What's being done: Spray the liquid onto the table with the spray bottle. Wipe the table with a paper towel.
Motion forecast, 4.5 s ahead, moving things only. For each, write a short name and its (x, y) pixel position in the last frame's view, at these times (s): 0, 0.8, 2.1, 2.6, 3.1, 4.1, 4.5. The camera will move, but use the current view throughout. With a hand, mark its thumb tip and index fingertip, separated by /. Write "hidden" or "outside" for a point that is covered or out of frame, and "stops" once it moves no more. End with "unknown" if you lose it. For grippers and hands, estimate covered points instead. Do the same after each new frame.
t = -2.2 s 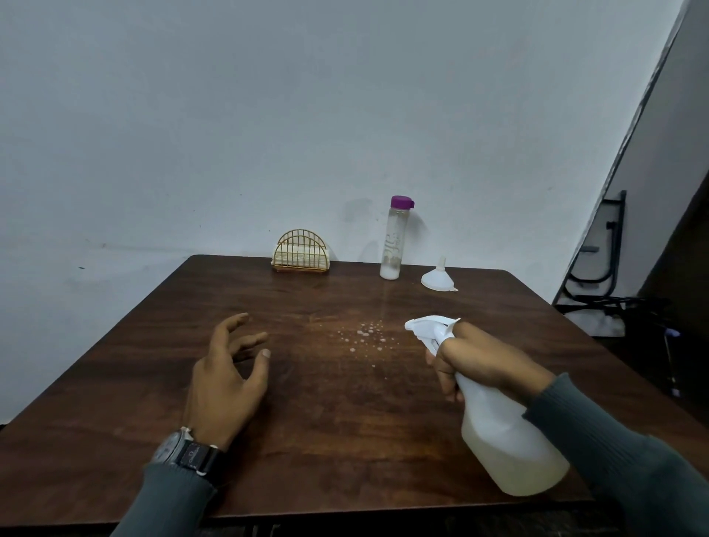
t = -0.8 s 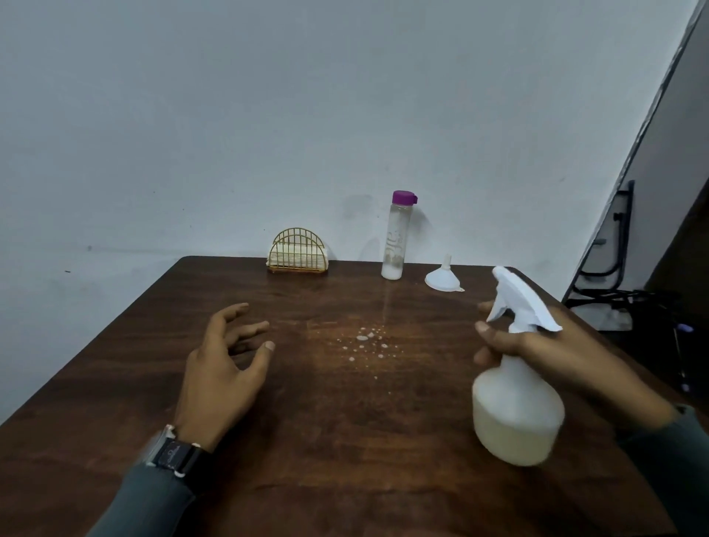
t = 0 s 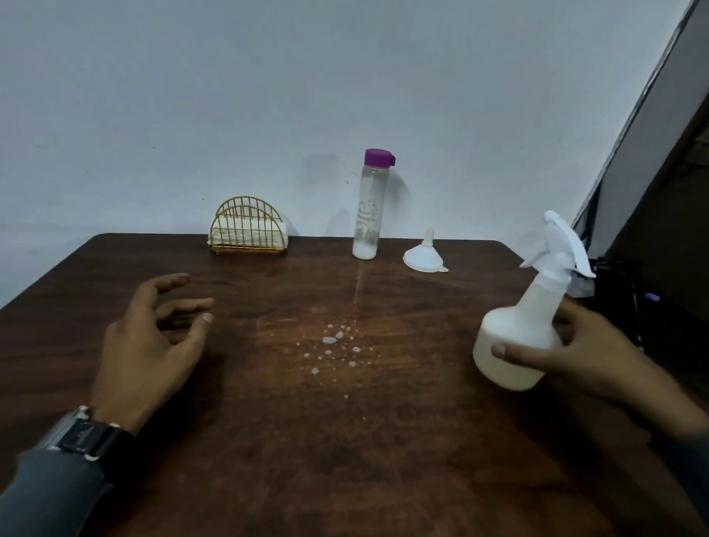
white translucent spray bottle: (530, 319) (312, 222) (317, 208) stops
white paper towel: hidden hidden hidden hidden hidden (297, 323) (358, 381)
left hand: (211, 318)/(192, 276) (200, 302)/(182, 268) (193, 294)/(180, 266) (195, 295)/(180, 268) (194, 295)/(178, 267) (266, 288)/(241, 253) (324, 329)/(306, 267)
right hand: (499, 359)/(510, 312) (290, 243)/(316, 220) (195, 196)/(214, 212) (215, 212)/(209, 210) (215, 196)/(213, 195) (324, 224)/(322, 224) (352, 334)/(335, 309)

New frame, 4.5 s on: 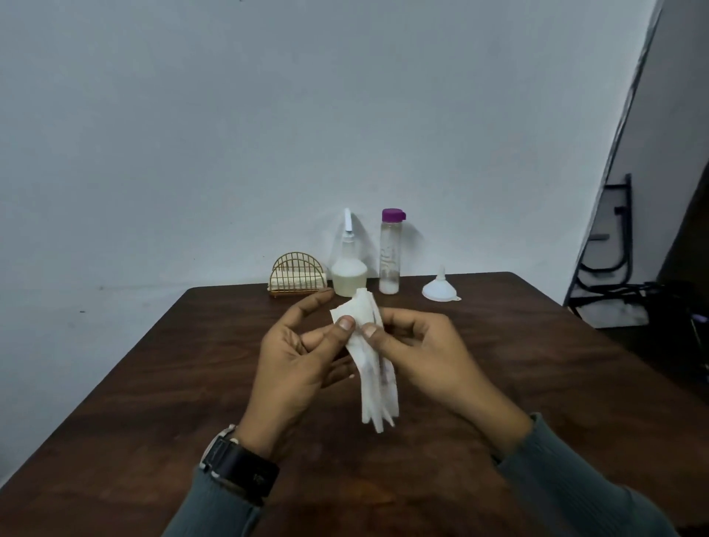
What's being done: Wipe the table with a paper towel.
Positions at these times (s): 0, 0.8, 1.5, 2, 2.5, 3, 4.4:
white paper towel: (371, 357) (383, 385) (388, 377) (396, 378) (402, 408) (416, 422) (297, 336)
left hand: (348, 323)/(338, 293) (373, 352)/(349, 325) (341, 342)/(322, 314) (330, 350)/(317, 315) (338, 370)/(316, 355) (324, 376)/(319, 350) (220, 344)/(214, 328)
right hand: (366, 329)/(356, 317) (390, 334)/(376, 331) (424, 334)/(413, 332) (440, 336)/(429, 333) (455, 367)/(445, 371) (393, 397)/(415, 373) (258, 336)/(271, 316)

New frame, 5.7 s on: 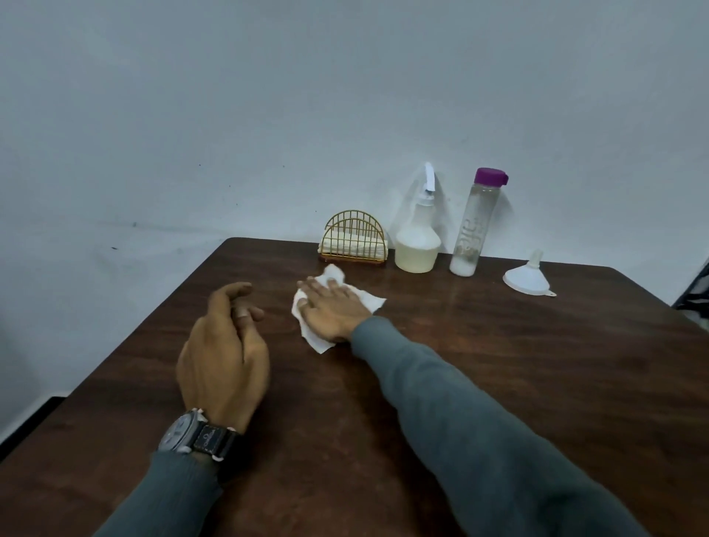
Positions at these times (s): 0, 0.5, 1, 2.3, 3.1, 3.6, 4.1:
white paper towel: (332, 308) (315, 427) outside (516, 480) (396, 352) outside (451, 531)
left hand: (239, 314)/(246, 285) (226, 312)/(237, 287) (325, 353)/(336, 326) (355, 362)/(351, 327) (352, 350)/(322, 301) (371, 386)/(360, 345) (464, 421)/(490, 371)
right hand: (302, 300)/(301, 282) (276, 438)/(255, 399) outside/(409, 501) (473, 475)/(456, 402) (356, 348)/(364, 315) outside/(420, 458) (496, 470)/(491, 448)

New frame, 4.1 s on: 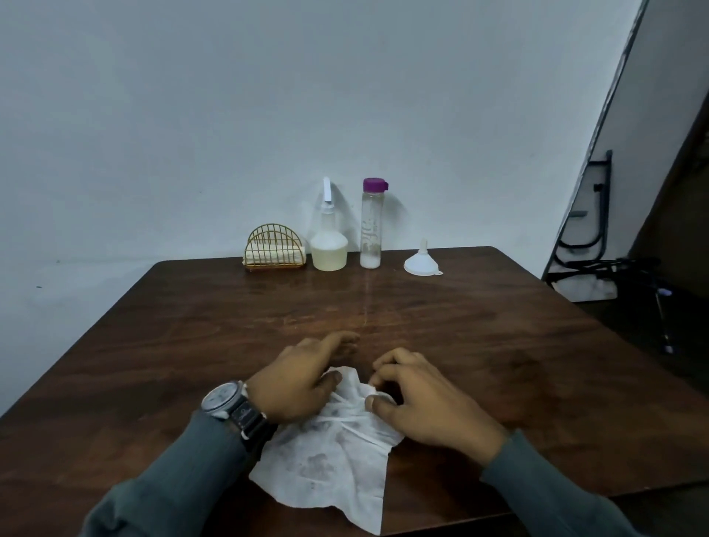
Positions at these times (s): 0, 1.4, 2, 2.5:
white paper towel: (332, 448) (339, 418) outside outside
left hand: (341, 371)/(361, 332) (323, 365)/(322, 319) (666, 512)/(663, 469) outside
right hand: (361, 399)/(363, 388) (347, 410)/(335, 400) (655, 495)/(651, 490) outside

